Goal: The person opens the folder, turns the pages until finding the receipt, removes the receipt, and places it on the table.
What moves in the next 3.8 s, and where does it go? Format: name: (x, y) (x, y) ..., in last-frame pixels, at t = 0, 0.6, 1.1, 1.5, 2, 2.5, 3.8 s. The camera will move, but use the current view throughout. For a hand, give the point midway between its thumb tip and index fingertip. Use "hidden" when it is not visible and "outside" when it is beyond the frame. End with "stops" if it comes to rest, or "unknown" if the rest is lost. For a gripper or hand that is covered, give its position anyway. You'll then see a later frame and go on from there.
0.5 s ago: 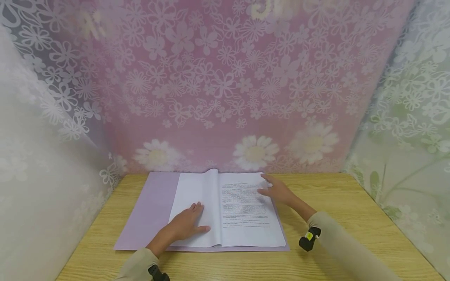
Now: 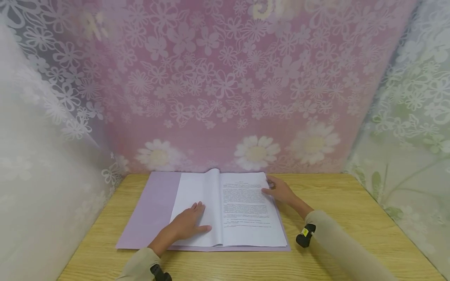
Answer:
white page with paragraphs of text: (248, 208) (248, 207) (247, 207) (246, 207) (242, 206) (230, 204) (222, 207)
right hand: (268, 182) (268, 177) (269, 178) (269, 194) (252, 203) (243, 214) (237, 212)

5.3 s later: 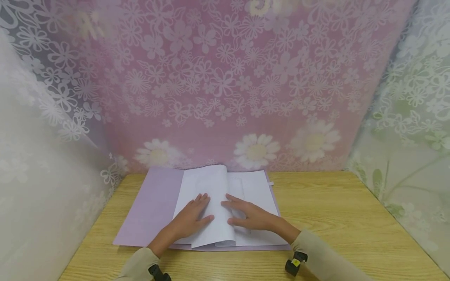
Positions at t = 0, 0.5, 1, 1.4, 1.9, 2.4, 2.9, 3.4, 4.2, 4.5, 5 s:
white page with paragraphs of text: (214, 205) (207, 204) (199, 202) stops
white page with printed chart: (253, 201) (253, 201) (253, 201) (253, 201) (253, 201) (253, 201) (253, 201) (253, 201) (253, 201) (241, 208) (241, 207)
right hand: (229, 211) (227, 214) (227, 218) (227, 217) (235, 204) (256, 188) (269, 187) (268, 188) (266, 180) (266, 179) (268, 175)

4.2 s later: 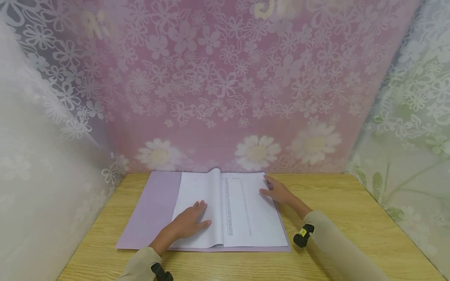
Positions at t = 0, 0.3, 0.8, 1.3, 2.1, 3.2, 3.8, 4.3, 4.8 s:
white page with printed chart: (249, 208) (249, 207) (249, 207) (249, 206) (249, 206) (248, 204) (243, 204) (236, 201) (225, 205)
right hand: (267, 182) (267, 180) (269, 177) (268, 171) (265, 169) (266, 180) (258, 195) (246, 202) (241, 212)

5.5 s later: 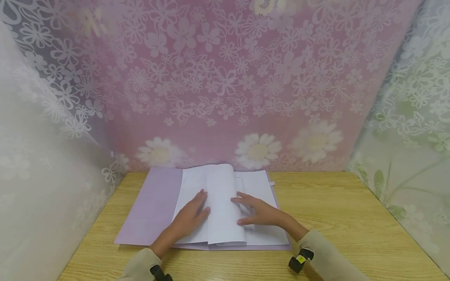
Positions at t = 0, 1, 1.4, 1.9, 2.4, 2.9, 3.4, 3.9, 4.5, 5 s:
white page with printed chart: (222, 205) (210, 204) (204, 202) (199, 200) stops
white page with printed chart: (257, 197) (257, 197) (257, 197) (257, 197) (257, 197) (257, 197) (257, 197) (248, 205) (249, 204) (250, 201)
right hand: (239, 210) (232, 213) (230, 218) (229, 219) (230, 214) (248, 188) (267, 180) (270, 183) stops

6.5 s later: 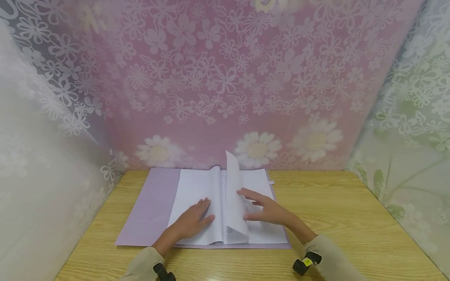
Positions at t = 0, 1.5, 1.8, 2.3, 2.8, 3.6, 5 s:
white page with printed chart: (235, 199) (220, 202) (219, 201) (216, 201) (215, 200) (209, 202) (199, 199)
left hand: (216, 207) (209, 196) (213, 199) (215, 201) (217, 198) (217, 199) (215, 204)
right hand: (245, 203) (234, 214) (232, 213) (230, 207) (228, 206) (225, 215) (229, 206)

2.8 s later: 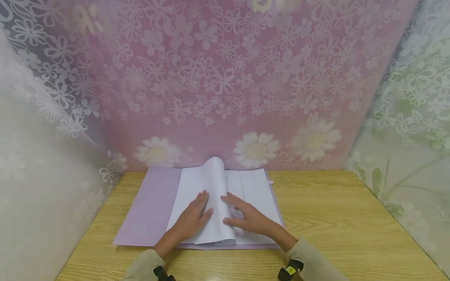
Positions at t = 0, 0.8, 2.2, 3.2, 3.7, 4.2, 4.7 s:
white page with printed chart: (214, 201) (208, 203) (197, 200) stops
right hand: (227, 207) (224, 217) (227, 207) (260, 178) (268, 179) (270, 184) (269, 186)

